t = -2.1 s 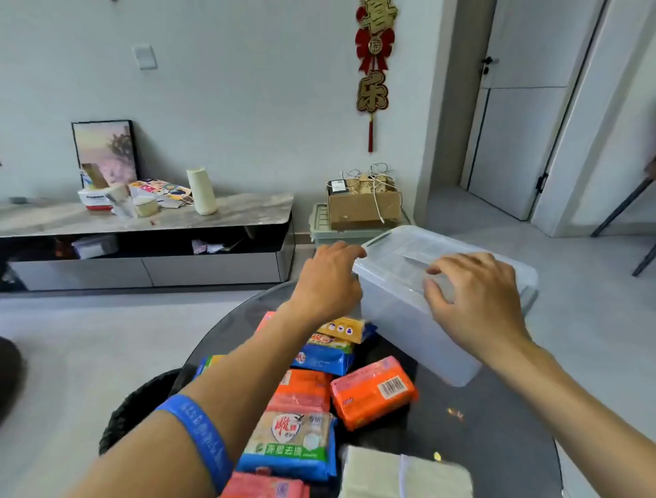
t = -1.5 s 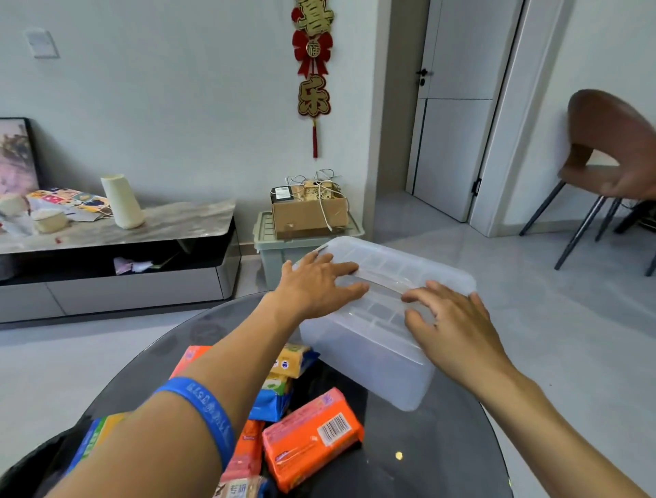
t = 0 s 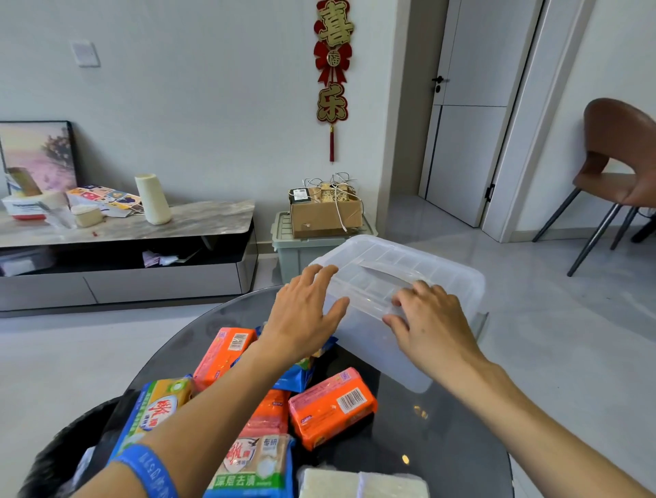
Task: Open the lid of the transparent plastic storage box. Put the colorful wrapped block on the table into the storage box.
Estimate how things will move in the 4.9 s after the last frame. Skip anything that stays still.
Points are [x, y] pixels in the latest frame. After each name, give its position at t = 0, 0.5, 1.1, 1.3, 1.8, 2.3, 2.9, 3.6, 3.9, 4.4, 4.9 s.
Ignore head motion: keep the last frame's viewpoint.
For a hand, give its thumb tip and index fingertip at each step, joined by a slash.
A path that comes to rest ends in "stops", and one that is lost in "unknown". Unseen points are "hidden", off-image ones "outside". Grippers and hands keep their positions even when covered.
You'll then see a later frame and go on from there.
transparent plastic storage box: [387, 329] [390, 327] [337, 240] [296, 214] [315, 236] [409, 289] [420, 303] [421, 310] stops
transparent box lid with handle: [395, 282] [411, 235] [522, 248] [460, 287] [401, 334] [423, 360] [424, 358] [411, 358] stops
orange wrapped soap bar: [332, 407] [332, 407] [332, 407] [332, 407] [332, 407] [332, 407] [332, 407] [332, 407] [332, 407] [325, 412] [405, 333]
blue and green wrapped soap bar: [249, 465] [249, 465] [249, 465] [249, 465] [249, 465] [249, 465] [249, 465] [249, 465] [249, 465] [254, 467] [287, 339]
left hand: [347, 297]/[336, 268] [361, 322]/[370, 280] [322, 250]/[332, 247] [282, 228]/[290, 224] [301, 243]/[311, 234] [397, 293]/[407, 282] [410, 307]/[414, 293] [356, 331]/[360, 292] [238, 430]/[245, 406] outside/[258, 430] [288, 369]/[277, 338]
right hand: [383, 307]/[393, 296] [411, 257]/[420, 259] [526, 286]/[539, 283] [458, 324]/[467, 322] [400, 370]/[402, 356] [417, 403]/[407, 392] [422, 415]/[412, 406] [417, 418]/[405, 401] [374, 416]/[362, 389] [325, 444]/[315, 386] [406, 358]/[389, 317]

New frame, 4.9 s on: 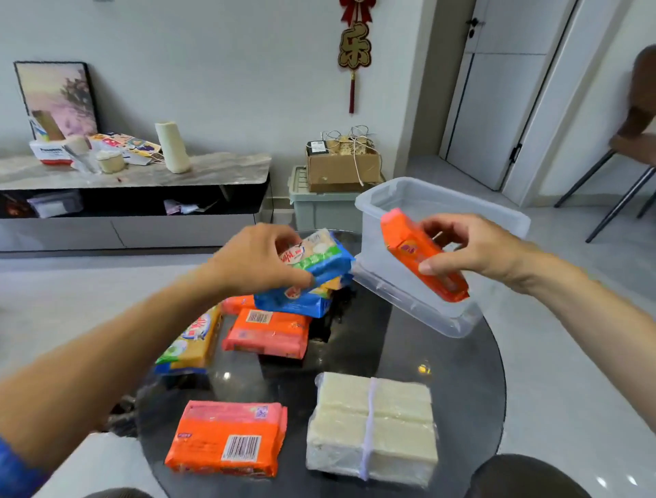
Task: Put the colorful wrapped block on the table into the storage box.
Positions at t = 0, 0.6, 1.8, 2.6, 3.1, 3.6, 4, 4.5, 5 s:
orange wrapped soap bar: [423, 256] [464, 245] hidden [456, 283] stops
blue and green wrapped soap bar: [313, 261] [405, 230] hidden [385, 254] stops
orange wrapped soap bar: [268, 333] [268, 333] [268, 333] [275, 306] [412, 162] [400, 235] [395, 240] [386, 243] [386, 243]
orange wrapped soap bar: [228, 437] [228, 437] [228, 437] [266, 380] [453, 207] [418, 264] [411, 274] [416, 267] [416, 267]
left hand: [315, 284]/[304, 260] [412, 229]/[405, 213] [274, 300]/[281, 286] [281, 327]/[277, 295] [418, 180]/[395, 166] [408, 242]/[396, 224] [393, 240]/[394, 228] [346, 198]/[346, 196] [247, 291]/[249, 267]
right hand: [423, 274]/[409, 244] [480, 256]/[453, 238] [358, 273]/[351, 273] [294, 407]/[281, 368] [485, 222]/[481, 200] [455, 256]/[445, 251] [442, 279]/[427, 275] [433, 217]/[421, 214] [326, 267]/[318, 262]

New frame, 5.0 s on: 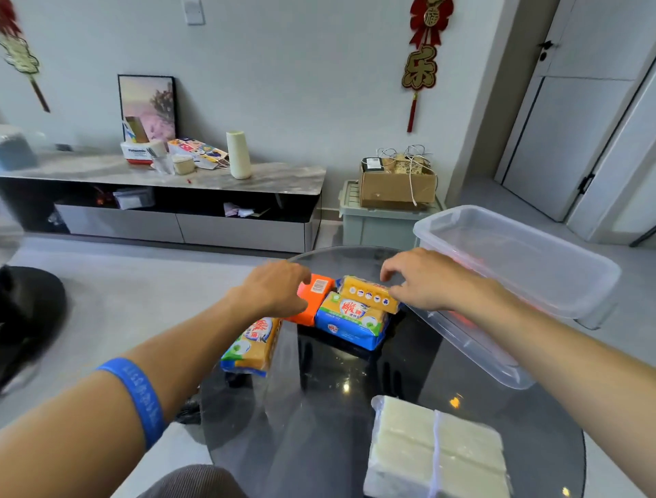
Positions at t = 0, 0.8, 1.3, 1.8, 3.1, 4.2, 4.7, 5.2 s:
yellow wrapped soap bar: [369, 295] [372, 284] [543, 197] [530, 288] [529, 313] stops
blue and yellow wrapped soap bar: [352, 319] [358, 312] [429, 197] [498, 270] [476, 297] [476, 297] [476, 297] hidden
orange wrapped soap bar: [311, 298] [311, 298] [311, 298] hidden [301, 300] [424, 212] [510, 254] [487, 276]
yellow wrapped soap bar: [252, 344] [252, 344] [252, 344] hidden [258, 345] [316, 250] [492, 227] [474, 249]
left hand: [307, 302]/[310, 278] [353, 332]/[346, 303] [444, 212]/[406, 211] [499, 280]/[471, 263] [282, 328]/[255, 300] [328, 253]/[309, 225] [496, 235]/[493, 210] [476, 239]/[470, 235]
right hand: [390, 288]/[381, 282] [368, 291]/[383, 273] [561, 221]/[562, 173] [574, 285]/[555, 275] [315, 292]/[309, 272] [412, 243]/[435, 194] [511, 271]/[526, 242] [489, 264]/[495, 268]

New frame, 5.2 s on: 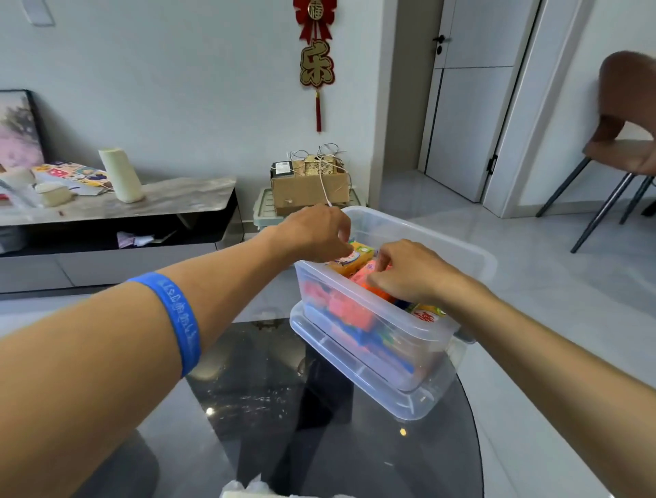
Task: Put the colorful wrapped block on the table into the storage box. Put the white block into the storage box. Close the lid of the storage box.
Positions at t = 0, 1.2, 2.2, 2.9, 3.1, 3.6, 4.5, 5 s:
transparent plastic storage box: [387, 303] [387, 303] [387, 303] [387, 303] [380, 299] [373, 295] [134, 415] [111, 414]
transparent box lid with handle: [374, 362] [374, 362] [374, 362] [374, 362] [374, 362] [374, 362] [374, 362] [388, 333]
yellow wrapped soap bar: [351, 259] [335, 259] stops
white bundled soap block: [266, 493] outside [392, 295] [157, 369] stops
left hand: [351, 247]/[347, 243] [248, 331]/[259, 292] [352, 332]/[370, 282] [330, 247]/[325, 240] [321, 253]/[307, 234] [303, 272]/[295, 241] [89, 385]/[88, 362] [166, 383]/[158, 384]
right hand: [365, 276]/[375, 278] outside/[292, 372] [438, 297]/[376, 276] [454, 288]/[451, 268] [453, 293]/[488, 277] [443, 301]/[446, 316] [298, 316]/[317, 311] [354, 367]/[363, 354]

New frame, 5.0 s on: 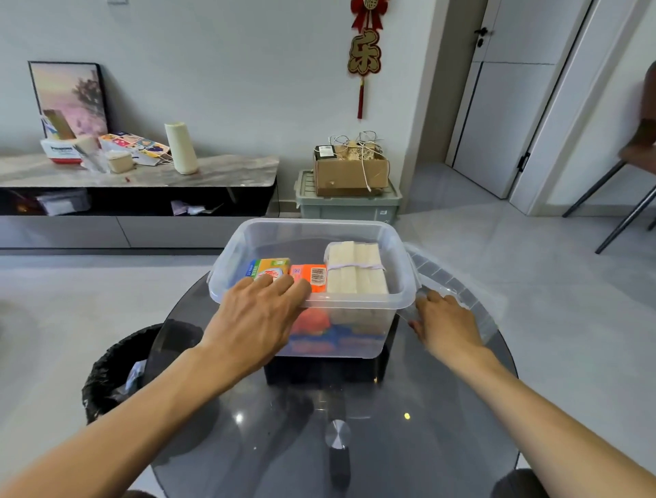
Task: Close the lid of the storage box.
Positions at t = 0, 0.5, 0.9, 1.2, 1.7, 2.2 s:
transparent plastic storage box: [320, 290] [334, 275] stops
transparent box lid with handle: [446, 291] [492, 235] [405, 189] [340, 238] stops
left hand: [296, 300]/[291, 300] [297, 303]/[302, 297] [307, 288]/[308, 277] [265, 236]/[262, 230] [268, 247]/[260, 232] [270, 247]/[260, 239]
right hand: [414, 317]/[421, 308] [481, 261]/[491, 260] [424, 233]/[427, 227] [367, 278]/[367, 268] [404, 249]/[412, 247] [408, 245]/[410, 255]

